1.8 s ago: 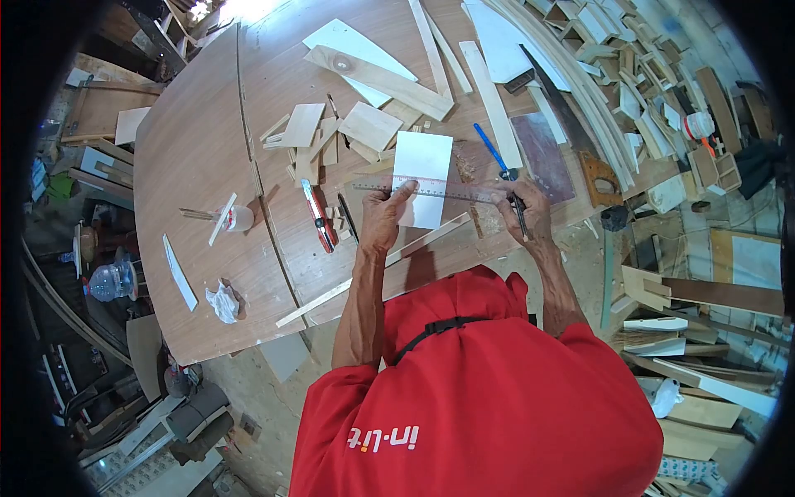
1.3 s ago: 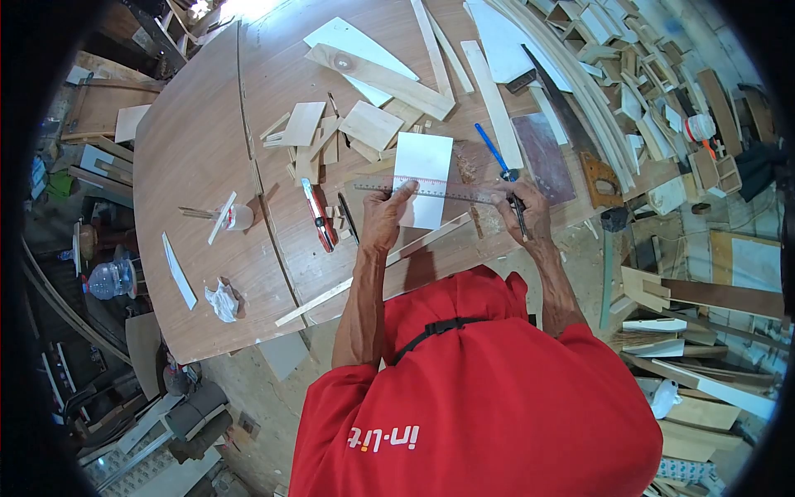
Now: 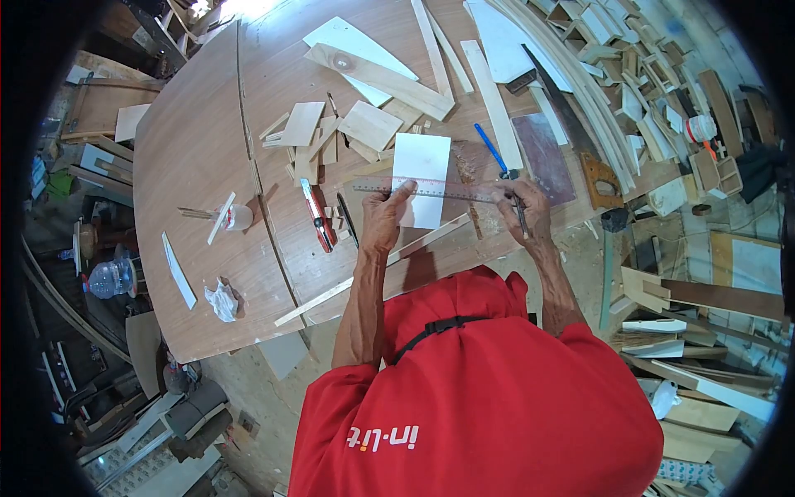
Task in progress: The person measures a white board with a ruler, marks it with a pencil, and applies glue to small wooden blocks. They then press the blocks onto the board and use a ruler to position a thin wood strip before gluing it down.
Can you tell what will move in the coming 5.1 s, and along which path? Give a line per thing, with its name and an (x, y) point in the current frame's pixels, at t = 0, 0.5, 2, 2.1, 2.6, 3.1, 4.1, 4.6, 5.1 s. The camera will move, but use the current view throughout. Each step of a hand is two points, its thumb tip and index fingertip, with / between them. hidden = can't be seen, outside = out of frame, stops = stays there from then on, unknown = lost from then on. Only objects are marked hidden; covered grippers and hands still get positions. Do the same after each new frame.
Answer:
white rectangular board: (419, 180) (425, 180) (432, 187) (431, 187) (424, 187) (435, 192) (415, 194) stops
clear plastic ruler: (429, 189) (431, 189) (436, 197) (435, 197) (430, 196) (437, 202) (477, 164) (471, 170) (468, 172)
dark pencil: (519, 215) (507, 201) (457, 190) (459, 190) (491, 197) (447, 190) (500, 205) (493, 206) (465, 168)
left hand: (411, 183)/(412, 179) (414, 183)/(416, 181) (422, 194)/(422, 186) (420, 194)/(420, 187) (414, 192)/(412, 181) (425, 198)/(425, 198) (396, 196)/(395, 179) (414, 221)/(397, 165) (406, 223)/(392, 183)
right hand: (498, 194)/(499, 184) (480, 190)/(474, 183) (443, 192)/(440, 187) (444, 193)/(441, 188) (473, 196)/(467, 189) (435, 191)/(431, 184) (490, 196)/(502, 178) (482, 195)/(496, 179) (468, 190)/(473, 191)

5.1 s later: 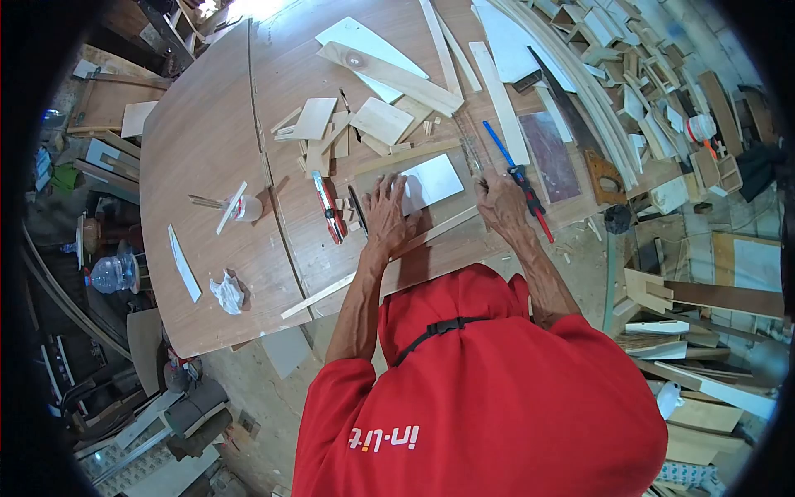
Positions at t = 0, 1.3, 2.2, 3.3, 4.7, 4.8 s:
left hand: (416, 216)/(404, 176) (369, 207)/(366, 187) (423, 208)/(407, 176) (425, 218)/(422, 179) (347, 216)/(347, 207) (345, 215)/(347, 207)
right hand: (478, 183)/(482, 185) (465, 179)/(471, 166) (454, 195)/(458, 186) stops

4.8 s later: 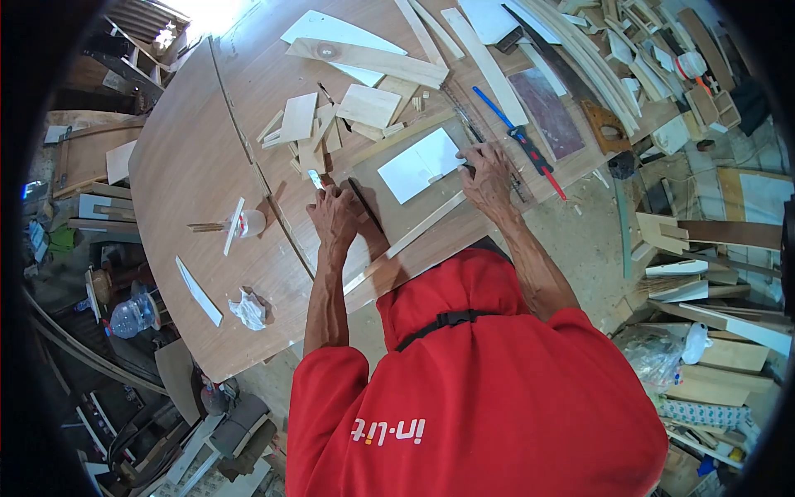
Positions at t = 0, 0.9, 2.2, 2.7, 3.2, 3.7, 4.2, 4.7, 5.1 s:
small wooden block: hidden (394, 158) (410, 148) stops
left hand: (350, 208)/(351, 200) (397, 162)/(394, 143) (409, 157)/(392, 130) (413, 159)/(411, 141) (414, 156)/(410, 144) (406, 158)/(405, 142) (407, 156)/(406, 143) (404, 169)/(399, 147) (436, 199)/(430, 178)

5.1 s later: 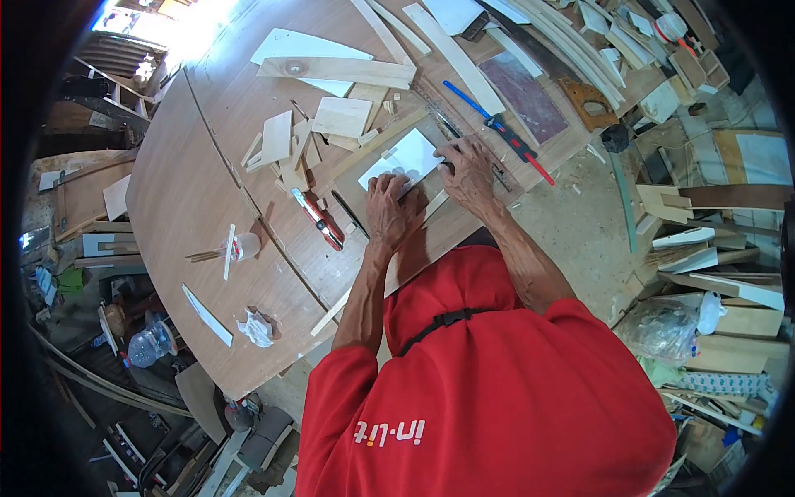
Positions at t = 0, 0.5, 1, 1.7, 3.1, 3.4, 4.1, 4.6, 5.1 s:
small wooden block: (389, 153) (389, 153) (389, 153) (389, 153) (384, 147) (357, 168) (322, 211) (258, 274) (244, 265)
left hand: (418, 201)/(409, 181) (414, 193)/(410, 182) (416, 190)/(410, 181) (383, 180)/(364, 156) (388, 163)/(382, 148) (357, 169)/(361, 166) (328, 210)/(326, 206) (251, 277)/(252, 278) (239, 259)/(238, 257)
right hand: (443, 166)/(439, 155) (443, 166)/(439, 154) (442, 166)/(438, 155) (442, 167)/(439, 155) (440, 168)/(434, 154) (398, 171)/(388, 155) (349, 219)/(329, 203) (273, 248)/(263, 232) (254, 254)/(245, 229)

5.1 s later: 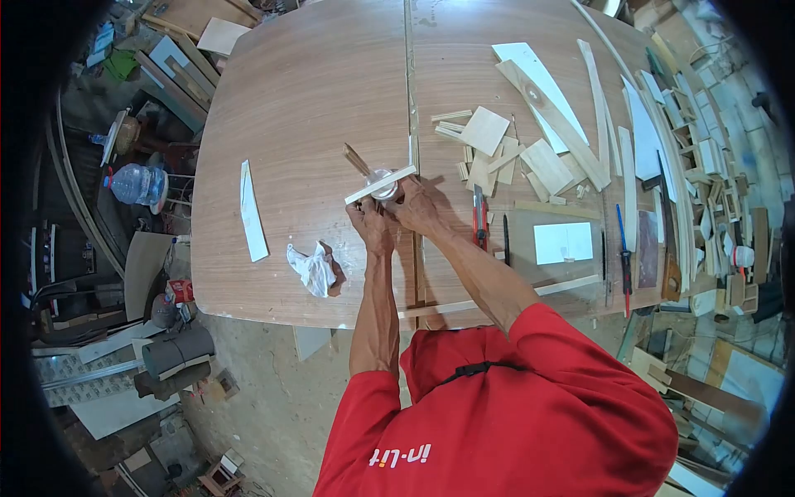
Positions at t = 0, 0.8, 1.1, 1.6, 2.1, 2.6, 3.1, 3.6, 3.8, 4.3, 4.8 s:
small wooden block: (369, 204) (423, 205) (416, 209) (419, 222) (419, 229) (444, 221) (542, 236) (558, 238) stops
plastic glue cup: (385, 188) (450, 196) stops
short thin wooden glue stick: (380, 185) (450, 196) (449, 198) (485, 200) (475, 204) (523, 192) (596, 248) (618, 253) (622, 252) (610, 263) (609, 257)
left hand: (368, 194)/(362, 191) (429, 195)/(429, 195) (417, 205)/(417, 205) (419, 220)/(420, 222) (421, 227)/(421, 229) (442, 224)/(439, 222) (531, 236)/(535, 229) (548, 238)/(551, 233) (550, 236)/(551, 231) stops
right hand: (387, 203)/(396, 174) (449, 222)/(472, 190) (482, 191)/(474, 198) (505, 191)/(505, 185) (465, 200)/(468, 190) (558, 189)/(547, 193) (621, 237)/(614, 235) (637, 249)/(631, 242) (634, 258)/(631, 249) (621, 272)/(618, 262) (614, 273)/(615, 263)

